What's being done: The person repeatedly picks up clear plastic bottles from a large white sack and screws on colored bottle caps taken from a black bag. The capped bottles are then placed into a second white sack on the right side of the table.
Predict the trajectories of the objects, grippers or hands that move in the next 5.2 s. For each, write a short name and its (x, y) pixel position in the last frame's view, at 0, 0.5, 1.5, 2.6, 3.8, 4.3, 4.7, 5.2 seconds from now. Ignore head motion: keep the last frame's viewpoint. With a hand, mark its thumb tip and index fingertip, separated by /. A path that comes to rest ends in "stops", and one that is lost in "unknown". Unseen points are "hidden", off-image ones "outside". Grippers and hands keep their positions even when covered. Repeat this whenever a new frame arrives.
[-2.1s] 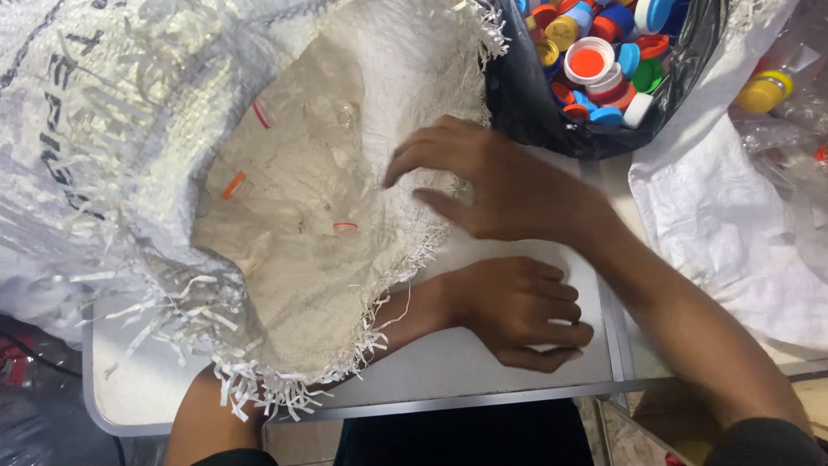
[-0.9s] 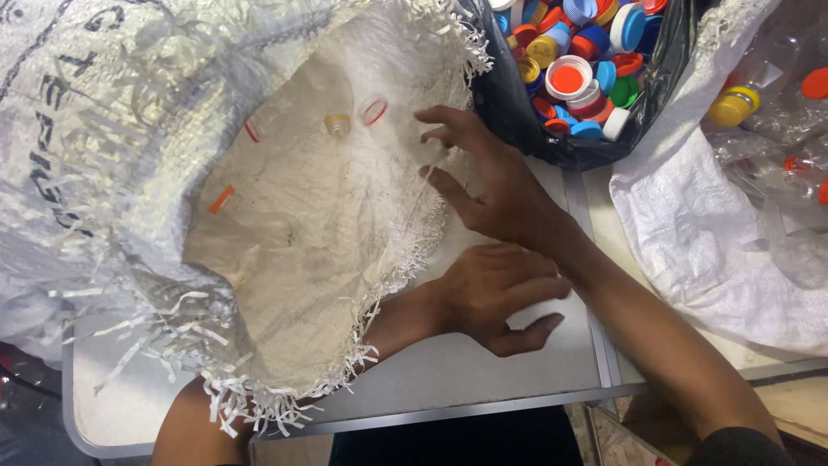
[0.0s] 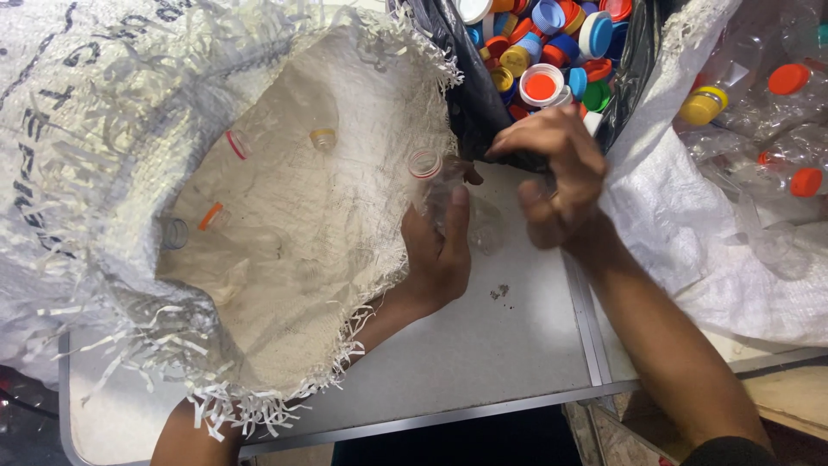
small clear bottle with orange-red neck ring: (453, 205) (485, 237) (493, 227) (475, 208) (487, 220) (491, 221) (500, 222) (526, 234)
orange bottle cap: (540, 87) (540, 87) (531, 100) (502, 140) (511, 181) (516, 182) (525, 181) hidden
left hand: (460, 191)/(473, 177) (511, 240)/(513, 218) (516, 230)/(514, 200) (487, 204)/(485, 166) (502, 217)/(512, 204) (504, 216)/(512, 196) (513, 219)/(506, 191) (546, 231)/(565, 230)
right hand: (519, 177)/(509, 142) (551, 109)/(557, 85) (533, 122)/(546, 118) (510, 159)/(511, 119) (512, 196)/(508, 161) (530, 190)/(516, 165) (535, 190)/(527, 164) (562, 163)/(593, 186)

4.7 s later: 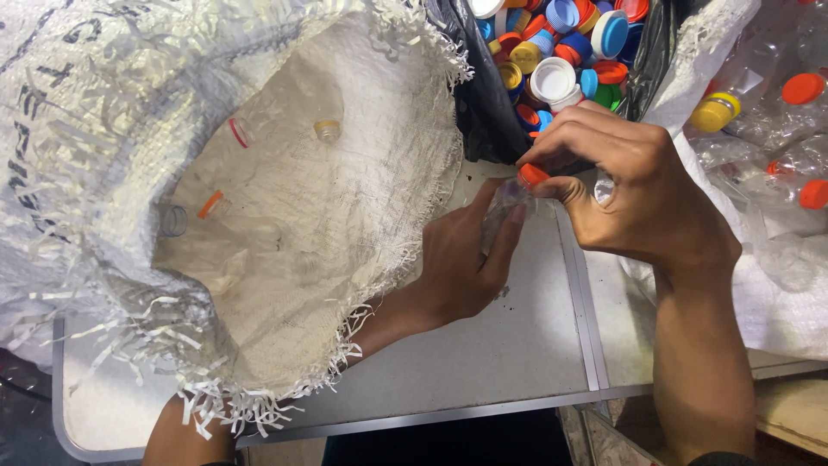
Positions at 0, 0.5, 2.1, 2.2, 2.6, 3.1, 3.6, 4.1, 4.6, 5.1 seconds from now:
small clear bottle with orange-red neck ring: (506, 217) (532, 231) hidden hidden hidden hidden hidden hidden hidden hidden
clear bottle with yellow neck ring: (316, 92) (316, 92) (316, 92) (316, 92) (316, 92) (316, 92) (366, 84) (487, 175) (476, 181) (481, 180)
yellow bottle cap: (510, 75) (510, 75) (510, 75) (510, 75) (510, 75) (510, 75) (510, 75) (510, 75) (517, 97) (545, 89)
left hand: (518, 215)/(512, 186) (553, 228)/(572, 227) (531, 242)/(531, 194) (531, 243)/(533, 194) (536, 251)/(545, 210) (533, 345)/(540, 328) (502, 262)/(501, 250) (494, 208)/(474, 152) (482, 197)/(468, 142) (485, 197)/(469, 143)
right hand: (542, 185)/(535, 159) (571, 158)/(602, 182) unknown

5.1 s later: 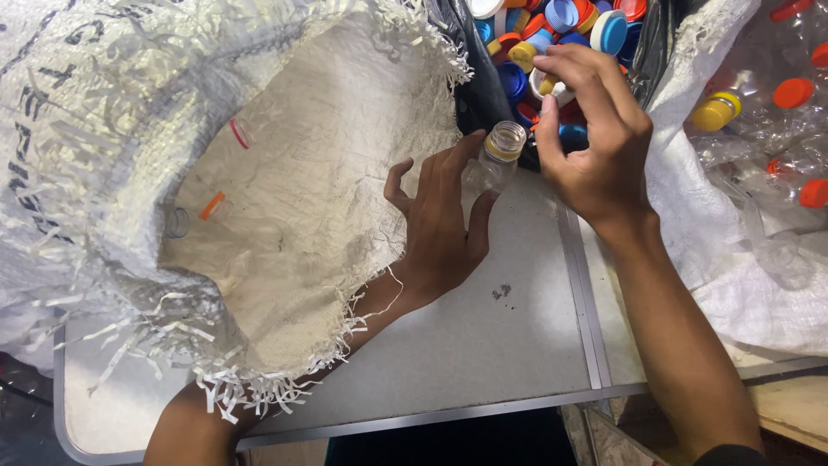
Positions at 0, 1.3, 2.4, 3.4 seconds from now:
clear bottle with yellow neck ring: (484, 176) (504, 187) (512, 198) (518, 201)
yellow bottle cap: (547, 85) (542, 156) (548, 173) (564, 175)
left hand: (487, 193)/(473, 139) (488, 199)/(507, 141) (503, 217)/(518, 153) (495, 220)/(520, 157)
right hand: (548, 102)/(545, 69) (535, 174)/(546, 141) (538, 181)/(579, 191) (533, 165)/(560, 172)

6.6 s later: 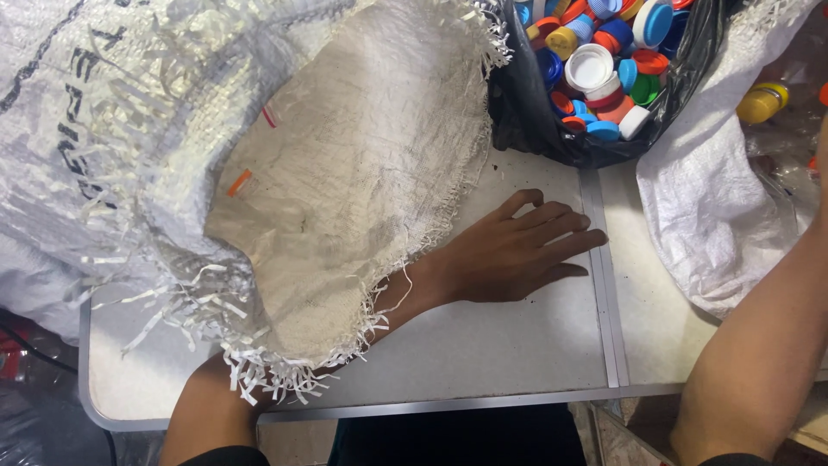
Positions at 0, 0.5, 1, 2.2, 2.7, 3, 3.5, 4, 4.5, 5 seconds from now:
clear bottle with crimson neck ring: (304, 96) (309, 101) (313, 106) (396, 91) (494, 172) (493, 180) (487, 172) stops
white bottle cap: (603, 88) (603, 88) (603, 88) (603, 88) (603, 88) (603, 88) (603, 88) (602, 80) (635, 60) (649, 57)
left hand: (575, 276)/(605, 233) (564, 323)/(584, 304) (557, 334)/(548, 313) (572, 287)/(591, 277) (505, 182)/(520, 139) (518, 186)/(531, 132) (516, 187)/(518, 116) (520, 194)/(520, 118) stops

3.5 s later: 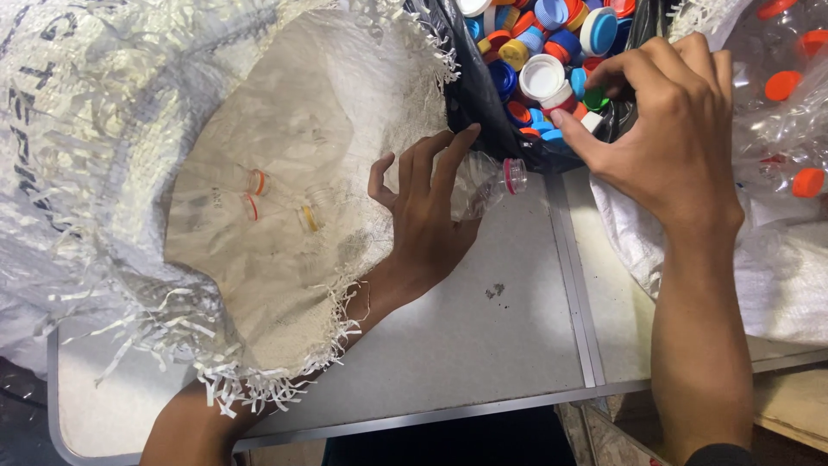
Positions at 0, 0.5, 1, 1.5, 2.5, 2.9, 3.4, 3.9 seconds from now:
clear bottle with crimson neck ring: (450, 185) (451, 188) (452, 184) (454, 187) (450, 185) (450, 185) (455, 186) (482, 208)
red bottle cap: (561, 106) (561, 106) (561, 106) (561, 106) (517, 165) (510, 163) (516, 180) (543, 203)
white bottle cap: (558, 97) (549, 94) (574, 76) (583, 73) (603, 66) stops
left hand: (481, 197)/(471, 131) (485, 204)/(474, 133) (486, 200)/(469, 127) (488, 201)/(471, 128) (484, 196)/(461, 126) (485, 195)/(459, 124) (450, 188)/(467, 131) (486, 208)/(500, 143)
right hand: (571, 121)/(601, 100) (547, 121)/(577, 98) (571, 106)/(592, 70) (560, 111)/(569, 92) (522, 190)/(521, 143) (511, 189)/(511, 147) (518, 140)/(536, 192) (544, 198)/(554, 228)

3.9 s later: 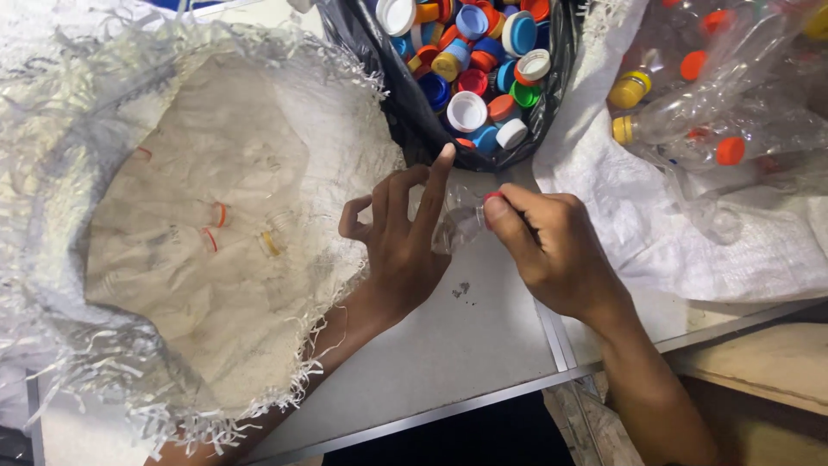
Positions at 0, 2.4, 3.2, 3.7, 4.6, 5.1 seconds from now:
large clear bottle: hidden hidden (269, 147) (327, 133) (333, 178) (335, 173)
white bottle cap: (511, 133) (511, 133) (511, 133) (511, 133) (514, 141) (434, 178)
left hand: (445, 214)/(442, 153) (585, 258)/(583, 210) (490, 348)/(498, 338) (451, 234)/(392, 212) (357, 212)/(319, 136) (349, 217)/(326, 130)
right hand: (490, 201)/(509, 227) (551, 172)/(532, 139) (280, 213)/(236, 221) (363, 177)/(387, 139) (492, 154)/(526, 99) (426, 204)/(443, 147)

